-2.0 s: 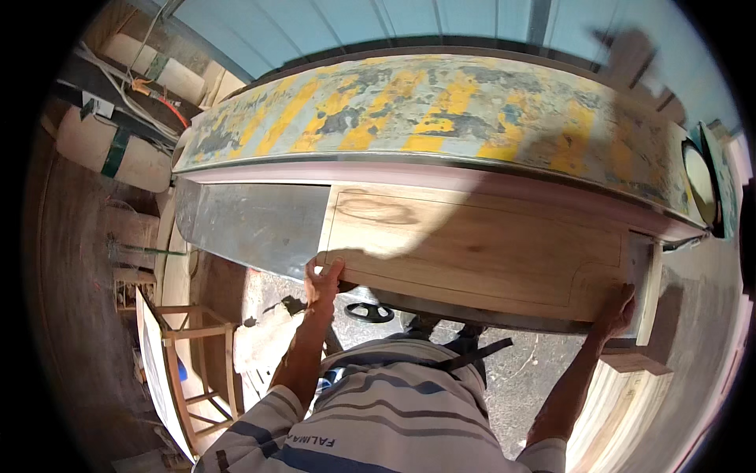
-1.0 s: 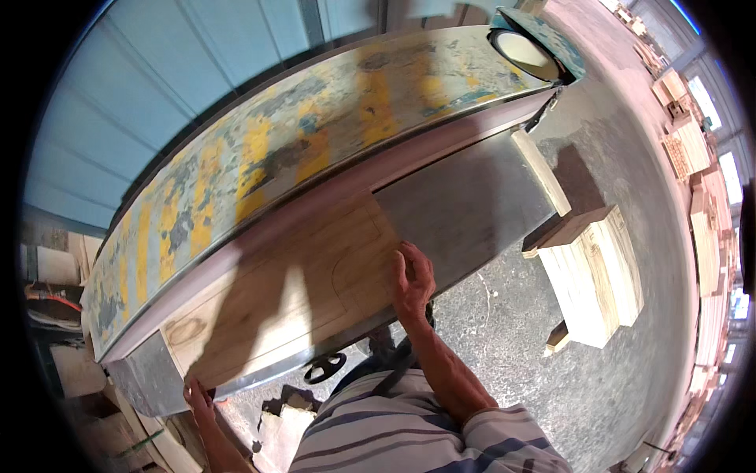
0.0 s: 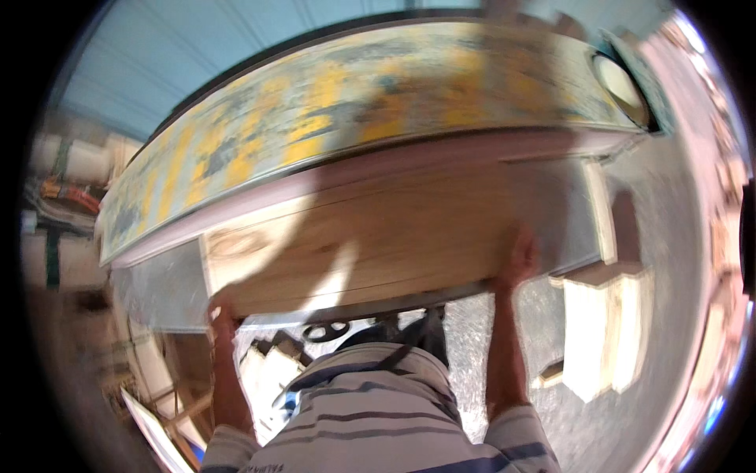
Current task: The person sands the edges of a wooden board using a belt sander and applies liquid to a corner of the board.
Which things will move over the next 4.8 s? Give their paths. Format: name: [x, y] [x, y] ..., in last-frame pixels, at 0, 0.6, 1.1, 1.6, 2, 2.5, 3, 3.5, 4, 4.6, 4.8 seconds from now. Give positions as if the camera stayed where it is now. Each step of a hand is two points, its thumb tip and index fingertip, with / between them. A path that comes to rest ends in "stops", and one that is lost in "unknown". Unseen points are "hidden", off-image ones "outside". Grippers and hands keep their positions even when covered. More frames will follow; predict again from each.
light wooden board with pencil outline: [357, 240] [406, 237] [403, 238] [414, 232] [418, 229] [356, 240] [328, 286] [343, 276] [364, 253] [339, 267] [315, 287]
left hand: [225, 301]/[219, 300] [266, 295]/[255, 293] [268, 297]/[258, 296] [260, 297]/[249, 293] [259, 298]/[249, 294] [214, 295]/[212, 292] [197, 327]/[202, 330] [181, 320]/[179, 308] [185, 286]/[194, 282] [200, 289]/[205, 281] [188, 314]/[198, 298]
right hand: [513, 237]/[519, 229] [581, 218]/[570, 216] [583, 214]/[575, 213] [576, 218]/[567, 216] [572, 217]/[567, 216] [503, 231]/[509, 226] [459, 291]/[474, 278] [494, 274]/[512, 245] [516, 244]/[529, 219] [593, 224]/[584, 202] [596, 222]/[583, 199]

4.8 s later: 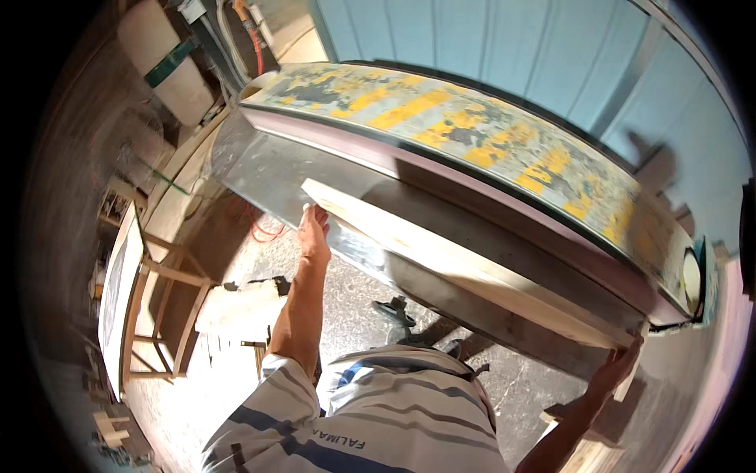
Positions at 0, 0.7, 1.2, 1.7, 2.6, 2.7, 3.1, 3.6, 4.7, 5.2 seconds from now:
light wooden board with pencil outline: [463, 268] [465, 268] [477, 273] [509, 286] [520, 307] [504, 308] [473, 318] [485, 297] [497, 270] [494, 268]
left hand: [306, 204]/[320, 202] [302, 179]/[311, 183] [405, 267]/[422, 230] [535, 343]/[571, 323] [304, 197]/[286, 184] [281, 205]/[281, 201] [310, 267]/[297, 243] [348, 270]/[341, 270] [372, 236]/[351, 233] [344, 225]/[329, 218]
right hand: [640, 344]/[637, 332] [638, 342]/[635, 331] [638, 344]/[636, 331] [633, 343]/[628, 330] [629, 364]/[624, 347] [623, 375]/[620, 357] [578, 406]/[580, 398] [584, 379]/[590, 376] [611, 341]/[607, 340] [595, 338]/[591, 336]

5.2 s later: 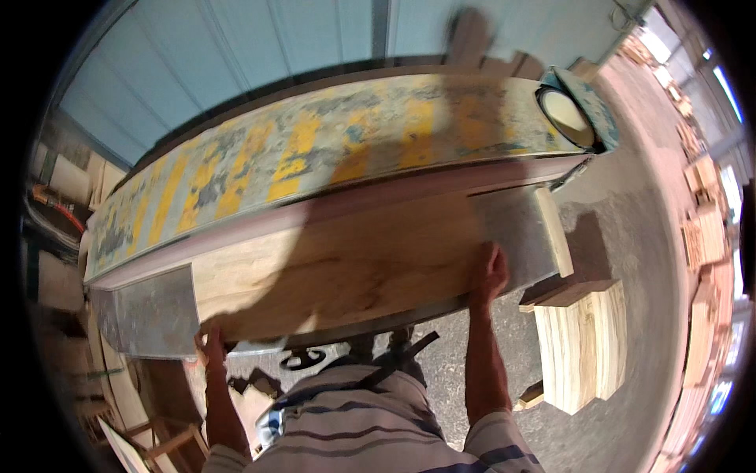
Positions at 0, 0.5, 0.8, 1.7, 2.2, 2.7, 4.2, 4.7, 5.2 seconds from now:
light wooden board with pencil outline: [338, 268] [307, 276] [346, 260] [305, 266] [332, 263] [358, 270] [320, 281] [329, 278] [332, 277]
left hand: [213, 328]/[203, 329] [188, 329]/[195, 328] [199, 320]/[207, 321] [207, 300]/[212, 300] [207, 313]/[212, 312] [244, 329]/[230, 330] [209, 331]/[203, 334] stops
right hand: [490, 247]/[485, 247] [431, 260]/[435, 259] [479, 248]/[478, 250] [414, 262]/[420, 259] [461, 251]/[460, 254] [524, 232]/[513, 235] [489, 245]/[478, 243] stops

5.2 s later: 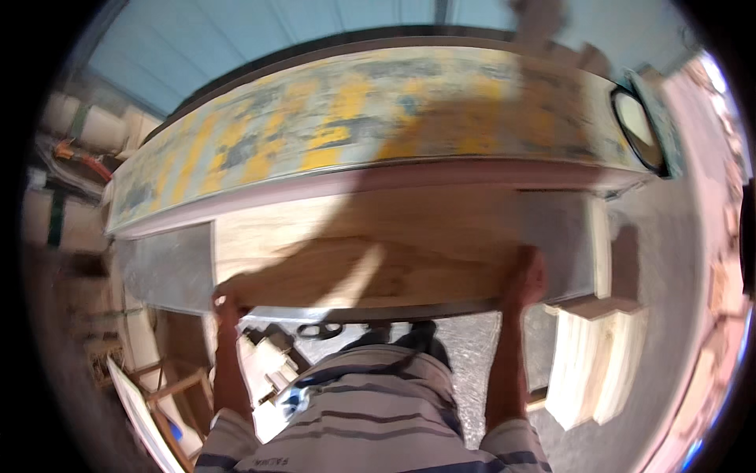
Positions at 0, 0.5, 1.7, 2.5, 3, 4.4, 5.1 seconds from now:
light wooden board with pencil outline: [369, 250] [367, 251] [334, 288] [358, 271] [320, 289] [374, 278] [388, 265]
left hand: [229, 288]/[225, 289] [238, 283]/[230, 283] [201, 308]/[208, 304] [193, 282]/[203, 267] [191, 306]/[200, 296] [233, 290]/[236, 288] [240, 300]/[231, 302]
right hand: [536, 252]/[528, 250] [548, 253]/[536, 250] [470, 268]/[476, 262] [569, 261]/[560, 240] [590, 255]/[575, 234] [544, 259]/[547, 269] [560, 263]/[562, 254]

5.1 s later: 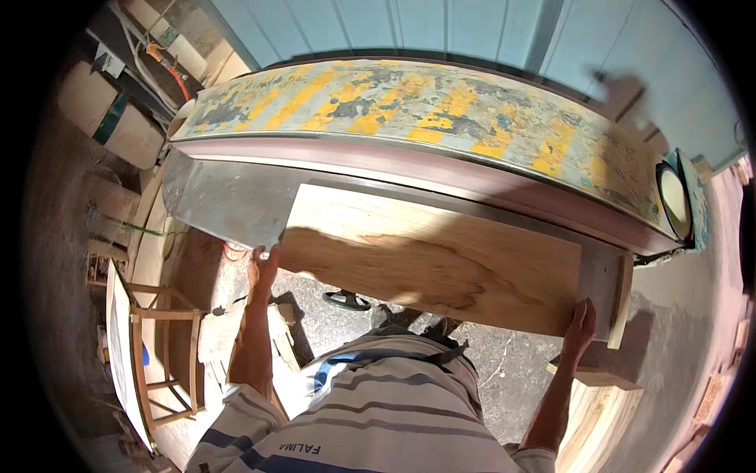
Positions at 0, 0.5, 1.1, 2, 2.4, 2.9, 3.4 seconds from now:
light wooden board with pencil outline: [435, 258] [443, 256] [449, 243] [431, 236] [447, 238] [427, 237] [432, 239]
left hand: [279, 247]/[267, 248] [301, 248]/[288, 248] [303, 237]/[291, 235] [269, 229]/[270, 230] [288, 224]/[286, 224] [268, 229]/[264, 227] [285, 232]/[277, 234]
right hand: [582, 304]/[585, 298] [581, 302]/[580, 297] [592, 295]/[584, 291] [561, 284]/[555, 283] [566, 287]/[561, 287] [555, 285]/[550, 283] [584, 288]/[572, 284]

